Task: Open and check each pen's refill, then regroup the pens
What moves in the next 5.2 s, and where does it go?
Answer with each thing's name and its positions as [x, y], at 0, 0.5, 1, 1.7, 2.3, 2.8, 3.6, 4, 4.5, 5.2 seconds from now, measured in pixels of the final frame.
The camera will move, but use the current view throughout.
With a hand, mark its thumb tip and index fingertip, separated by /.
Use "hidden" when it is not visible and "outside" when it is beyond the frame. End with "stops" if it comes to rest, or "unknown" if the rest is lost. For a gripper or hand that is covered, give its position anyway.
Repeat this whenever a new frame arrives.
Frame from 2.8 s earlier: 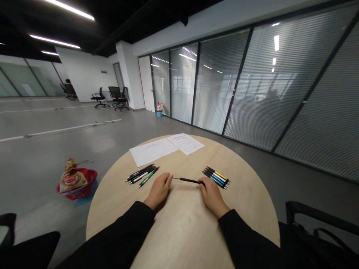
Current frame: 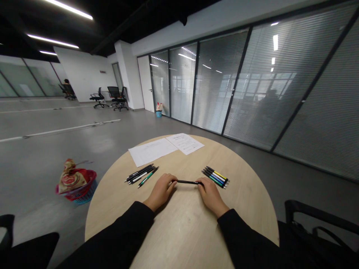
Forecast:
thin pen refill: hidden [172, 175] [174, 176] [182, 183] [186, 186] [187, 181] [187, 184] stops
left hand: [177, 182]/[177, 184] [168, 177]/[170, 179] [170, 178]/[171, 180] [177, 183]/[178, 186] [180, 186]/[181, 188] [173, 179]/[171, 181] [170, 181]/[172, 182] [171, 182]/[170, 184] [169, 182]/[172, 183] [175, 184]/[178, 182]
right hand: [200, 185]/[195, 184] [204, 184]/[199, 181] [204, 186]/[199, 185] [201, 188]/[198, 186] [195, 187]/[194, 188] [200, 184]/[199, 187] [199, 187]/[198, 190] [198, 189]/[197, 191] [198, 188]/[198, 191] [201, 187]/[199, 186]

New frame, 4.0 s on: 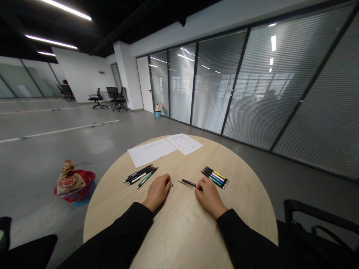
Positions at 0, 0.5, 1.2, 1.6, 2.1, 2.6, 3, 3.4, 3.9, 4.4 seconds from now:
black pen: [192, 184] [192, 184] [192, 184] [193, 184] [193, 183] [196, 178] [195, 177] [195, 177] [193, 177] [190, 181]
thin pen refill: [186, 185] [185, 185] [185, 185] [186, 188] [187, 195] [178, 175] [176, 175] [176, 175] [175, 175] [177, 179]
left hand: [170, 183]/[170, 184] [168, 183]/[171, 184] [175, 185]/[178, 182] [180, 193]/[183, 185] [183, 192]/[180, 196] [172, 180]/[174, 179] [170, 179]/[172, 179] [170, 179]/[172, 180] [167, 178]/[170, 178] [172, 179]/[175, 180]
right hand: [197, 189]/[197, 191] [197, 189]/[197, 191] [200, 187]/[199, 186] [201, 187]/[200, 187] [202, 187]/[201, 188] [204, 183]/[202, 182] [205, 183]/[202, 181] [205, 183]/[202, 182] [202, 184]/[197, 181] [201, 184]/[195, 183]

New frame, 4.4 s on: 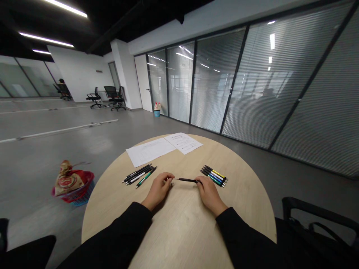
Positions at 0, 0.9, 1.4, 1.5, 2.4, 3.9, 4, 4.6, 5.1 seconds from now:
left hand: [171, 179]/[174, 179] [173, 180]/[175, 182] [174, 180]/[174, 183] [174, 180]/[175, 183] [169, 186]/[177, 185] [166, 182]/[168, 185] [168, 181]/[169, 185] [170, 183]/[171, 185] [174, 183]/[175, 187]

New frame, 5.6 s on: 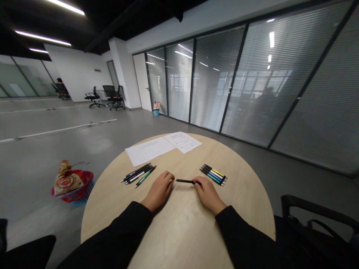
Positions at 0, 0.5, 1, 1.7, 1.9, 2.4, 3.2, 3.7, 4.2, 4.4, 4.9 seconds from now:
left hand: [172, 182]/[174, 183] [174, 184]/[177, 178] [174, 184]/[174, 188] [171, 176]/[168, 187] [172, 176]/[168, 188] [172, 176]/[167, 187] [175, 178]/[168, 189] [178, 185]/[177, 180] [177, 180]/[171, 190] [179, 183]/[175, 186] [177, 180]/[171, 191]

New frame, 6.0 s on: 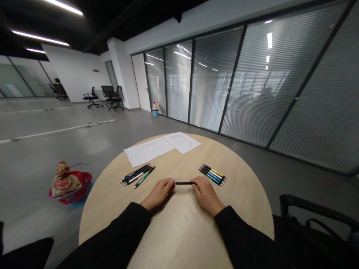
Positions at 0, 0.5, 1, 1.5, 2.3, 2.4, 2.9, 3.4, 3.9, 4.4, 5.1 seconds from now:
black pen: [185, 183] [186, 183] [176, 183] [176, 184] [177, 183] [176, 183] [176, 183] [177, 183] [176, 182] [176, 182] [195, 179]
small silver pen tip: [174, 183] [174, 184] [166, 173] [174, 170] [175, 168] [175, 169] [175, 168] [176, 169] [175, 169] [168, 173] [186, 173]
left hand: [176, 179]/[173, 191] [178, 184]/[174, 188] [168, 173]/[165, 178] [178, 181]/[177, 184] [179, 182]/[178, 186] [179, 182]/[178, 186] [179, 181]/[177, 186] [180, 183]/[178, 188] [180, 182]/[177, 188] stops
right hand: [193, 185]/[189, 184] [193, 184]/[189, 184] [189, 194]/[180, 189] [179, 207]/[177, 207] [180, 205]/[177, 207] [180, 205]/[177, 207] [181, 206]/[176, 206] [180, 206]/[174, 202] [181, 205]/[176, 203] [183, 198]/[180, 198] [205, 184]/[203, 185]

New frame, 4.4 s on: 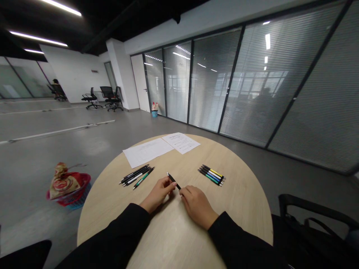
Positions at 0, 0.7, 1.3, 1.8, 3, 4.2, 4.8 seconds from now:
black pen: [175, 183] [194, 179] [204, 177] stops
small silver pen tip: [168, 173] [185, 174] [197, 172] stops
green pen with black grip: [143, 178] [143, 178] [143, 178] [143, 178] [143, 178] [147, 176] [170, 181]
left hand: [179, 183]/[175, 188] [177, 184]/[174, 189] [175, 184]/[174, 189] [176, 185]/[174, 190] [167, 180]/[168, 181] [146, 175]/[149, 171] [172, 178]/[169, 176]
right hand: [183, 199]/[180, 198] [205, 185]/[203, 185] [214, 183]/[212, 183] [216, 182]/[212, 182] [208, 182]/[206, 181] [198, 188]/[196, 191] [193, 191]/[190, 190]

